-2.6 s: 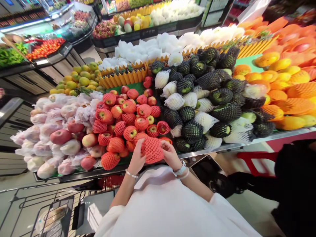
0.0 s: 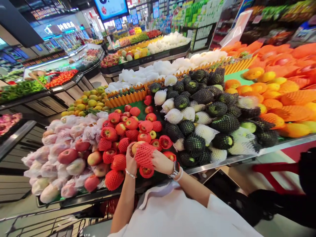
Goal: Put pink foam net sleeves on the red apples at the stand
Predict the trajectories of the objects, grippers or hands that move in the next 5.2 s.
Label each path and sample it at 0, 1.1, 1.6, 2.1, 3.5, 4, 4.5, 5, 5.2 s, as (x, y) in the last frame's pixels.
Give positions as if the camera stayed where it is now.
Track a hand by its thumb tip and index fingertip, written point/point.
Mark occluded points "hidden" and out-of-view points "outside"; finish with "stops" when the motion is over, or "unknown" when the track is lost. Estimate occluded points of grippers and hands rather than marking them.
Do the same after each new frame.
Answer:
pink foam net sleeve: (145, 155) (146, 160) (150, 157) (142, 155) (152, 155) (147, 158) (144, 157) (155, 159) (153, 154)
red apple: (139, 149) (147, 159) (150, 155) (143, 153) (152, 153) (147, 156) (144, 156) (155, 157) (153, 153)
left hand: (141, 151)/(135, 144) (139, 157)/(145, 154) (139, 152)/(144, 146) (135, 154)/(143, 149) (143, 154)/(147, 152) (147, 165)/(141, 149) (150, 161)/(134, 149) (161, 163)/(148, 150) (160, 161)/(148, 149)
right hand: (145, 162)/(138, 158) (158, 155)/(151, 154) (162, 150)/(155, 148) (151, 163)/(146, 159) (150, 175)/(158, 138) (150, 167)/(152, 144) (156, 159)/(152, 146) (162, 149)/(151, 145) (161, 145)/(152, 141)

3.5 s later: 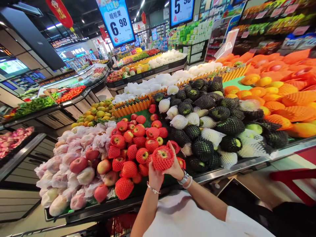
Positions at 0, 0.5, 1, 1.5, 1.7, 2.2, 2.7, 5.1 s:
pink foam net sleeve: (162, 159) (158, 161) (154, 161) (165, 163) (163, 159) (159, 158) (147, 115) (148, 123)
red apple: (162, 157) (158, 159) (154, 160) (166, 161) (163, 158) (159, 157) (147, 115) (148, 123)
left hand: (153, 158)/(157, 156) (159, 167)/(151, 153) (161, 164)/(144, 153) (172, 166)/(158, 153) (170, 165)/(158, 152) (164, 161)/(153, 149) (148, 120)/(148, 110) unknown
right hand: (163, 176)/(168, 141) (163, 167)/(162, 147) (167, 161)/(162, 148) (172, 151)/(161, 148) (170, 147)/(162, 145) (166, 146)/(159, 139) (197, 153)/(192, 147) (153, 182)/(144, 178)

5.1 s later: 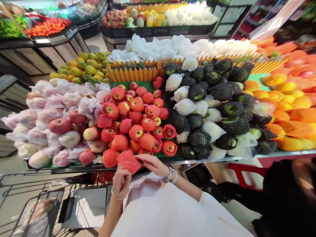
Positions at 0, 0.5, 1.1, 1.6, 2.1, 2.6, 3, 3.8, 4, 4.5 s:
pink foam net sleeve: hidden (167, 151) (182, 125) (184, 127) (188, 127) (173, 131) (158, 135) (145, 131) (145, 132) (156, 132)
yellow-red apple: (157, 121) (157, 121) hidden hidden (164, 119) (157, 129) (152, 134) (147, 129) (147, 130) (157, 129)
right hand: (145, 164)/(136, 158) (175, 150)/(170, 153) (187, 130)/(180, 123) (184, 131)/(180, 118) (184, 131)/(184, 122) (171, 138)/(168, 135) (160, 145)/(157, 145) (156, 143)/(153, 141) (155, 137)/(157, 127) (162, 132)/(160, 123)

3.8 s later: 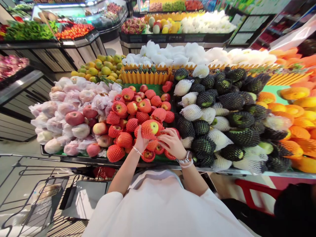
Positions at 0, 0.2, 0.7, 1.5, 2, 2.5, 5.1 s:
pink foam net sleeve: (150, 130) (149, 131) (160, 132) (164, 137) (167, 139) (173, 144) (144, 119)
yellow-red apple: (152, 128) (151, 129) (161, 129) (165, 136) (167, 139) (173, 143) (144, 119)
left hand: (140, 125)/(153, 126) (139, 125)/(153, 126) (150, 128)/(165, 139) (166, 134)/(163, 129) (176, 144)/(168, 131) (182, 152)/(175, 138) (102, 181)/(108, 169)
right hand: (158, 142)/(156, 140) (159, 137)/(161, 127) (165, 133)/(165, 124) (177, 136)/(170, 126) (192, 137)/(178, 123) (183, 143)/(181, 130) (127, 165)/(122, 163)

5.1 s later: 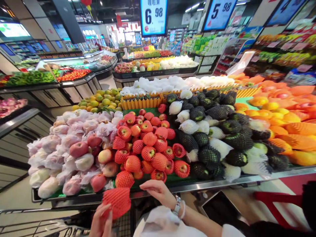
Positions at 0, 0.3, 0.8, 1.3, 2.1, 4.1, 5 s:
pink foam net sleeve: (117, 201) (158, 174) (192, 161) (198, 151) (190, 146) (171, 164) (177, 159)
red apple: (162, 117) (162, 117) (162, 117) (162, 115) (169, 135) (165, 162) (172, 158)
left hand: (119, 218)/(123, 200) (157, 189)/(152, 168) (194, 167)/(193, 151) (173, 115)/(168, 111) (187, 126)/(179, 125) unknown
right hand: (146, 190)/(140, 189) (166, 177)/(163, 179) (197, 162)/(184, 158) (203, 155)/(199, 152) (193, 148)/(186, 148) (181, 172)/(179, 167) (178, 169)/(195, 147)

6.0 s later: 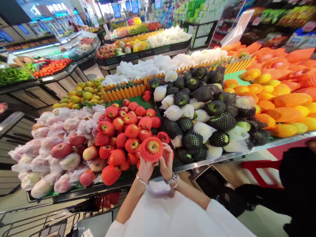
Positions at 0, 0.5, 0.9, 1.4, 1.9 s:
pink foam net sleeve: (151, 149) (150, 152) (151, 153) (154, 154) (162, 142)
red apple: (153, 147) (151, 150) (152, 151) (156, 151) (162, 141)
left hand: (154, 152)/(158, 153) (155, 156)/(155, 149) (155, 157)/(154, 148) (141, 153)/(150, 149) unknown
right hand: (161, 154)/(161, 146) (161, 154)/(158, 153) (162, 155)/(159, 154) (177, 156)/(172, 139) (174, 138)/(165, 133)

